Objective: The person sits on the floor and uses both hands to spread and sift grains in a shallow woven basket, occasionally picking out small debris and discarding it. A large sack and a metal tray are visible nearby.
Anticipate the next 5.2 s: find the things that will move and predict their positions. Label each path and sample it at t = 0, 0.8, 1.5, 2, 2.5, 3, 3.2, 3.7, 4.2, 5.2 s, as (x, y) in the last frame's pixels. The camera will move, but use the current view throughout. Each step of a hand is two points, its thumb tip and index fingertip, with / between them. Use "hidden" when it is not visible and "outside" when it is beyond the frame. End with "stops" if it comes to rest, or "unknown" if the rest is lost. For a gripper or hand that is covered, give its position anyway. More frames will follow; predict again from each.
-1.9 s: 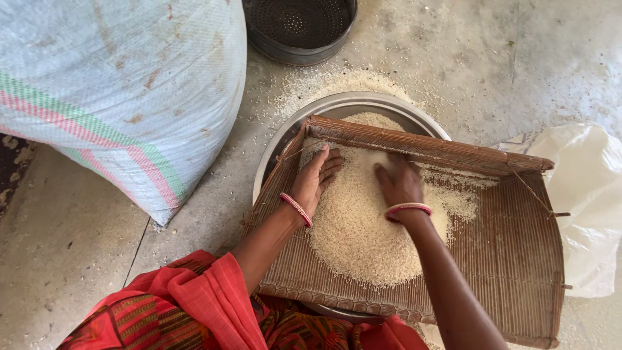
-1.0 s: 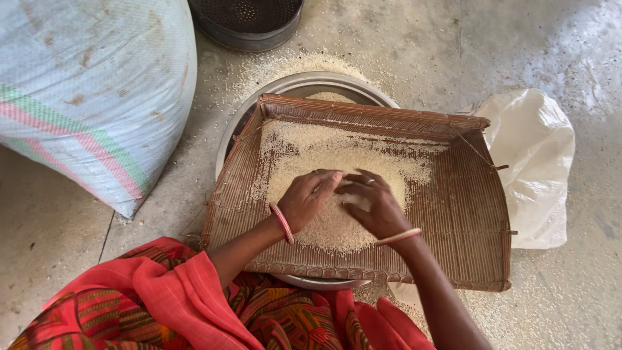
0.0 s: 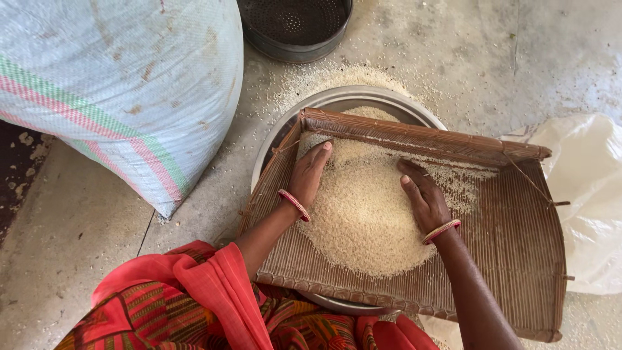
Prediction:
left hand: (328, 145)/(330, 141) (336, 154)/(350, 164) (346, 164)/(355, 172) (326, 147)/(335, 153) (310, 142)/(319, 149) (308, 135)/(314, 132) (307, 134)/(317, 135) (330, 164)/(341, 166) (349, 154)/(370, 157) (331, 157)/(338, 160)
right hand: (403, 178)/(399, 164) (326, 199)/(325, 191) (412, 227)/(413, 215) (442, 203)/(438, 196) (408, 182)/(412, 166) (342, 160)/(339, 143) (319, 162)/(313, 148) (332, 180)/(331, 182) (431, 188)/(425, 193) (346, 180)/(341, 180)

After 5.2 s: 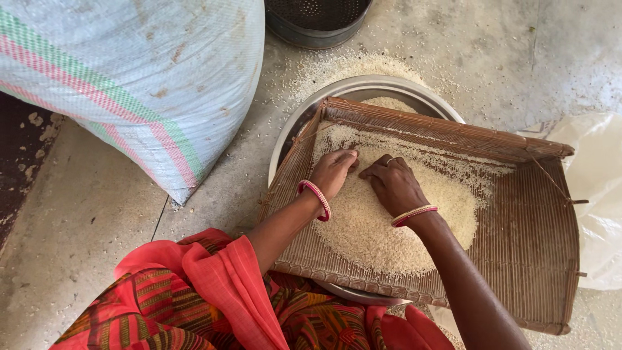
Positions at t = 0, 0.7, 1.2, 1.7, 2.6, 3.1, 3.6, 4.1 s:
pile of pale rice grains: (391, 212) (389, 216) (389, 216) (389, 216) (389, 216) (389, 216) (403, 205) (392, 209)
left hand: (353, 154)/(359, 157) (340, 133)/(377, 147) (331, 125)/(391, 141) (335, 130)/(387, 145) (343, 128)/(379, 140) (341, 126)/(366, 132) (346, 124)/(369, 132) (350, 133)/(367, 145)
right hand: (369, 177)/(364, 177) (362, 187)/(364, 181) (367, 190)/(366, 182) (354, 194)/(355, 185) (416, 202)/(411, 207) (485, 182)/(480, 187) (338, 231)/(327, 209) (390, 211)/(395, 196)

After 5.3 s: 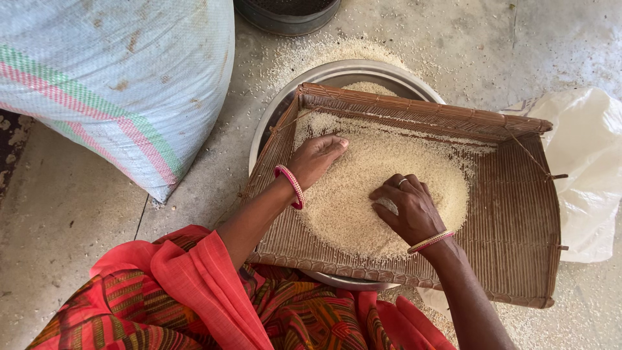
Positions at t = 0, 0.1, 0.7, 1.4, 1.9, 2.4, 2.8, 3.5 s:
left hand: (345, 146)/(347, 150) (345, 146)/(347, 149) (346, 146)/(347, 151) (346, 145)/(350, 152) (327, 128)/(335, 135) (331, 131)/(338, 138) (359, 162)/(361, 167) (323, 127)/(323, 131)
right hand: (374, 208)/(374, 197) (373, 208)/(374, 198) (383, 209)/(386, 203) (490, 161)/(474, 163) (364, 151)/(366, 141) (324, 197)/(325, 190) (428, 200)/(426, 194) (416, 222)/(430, 192)

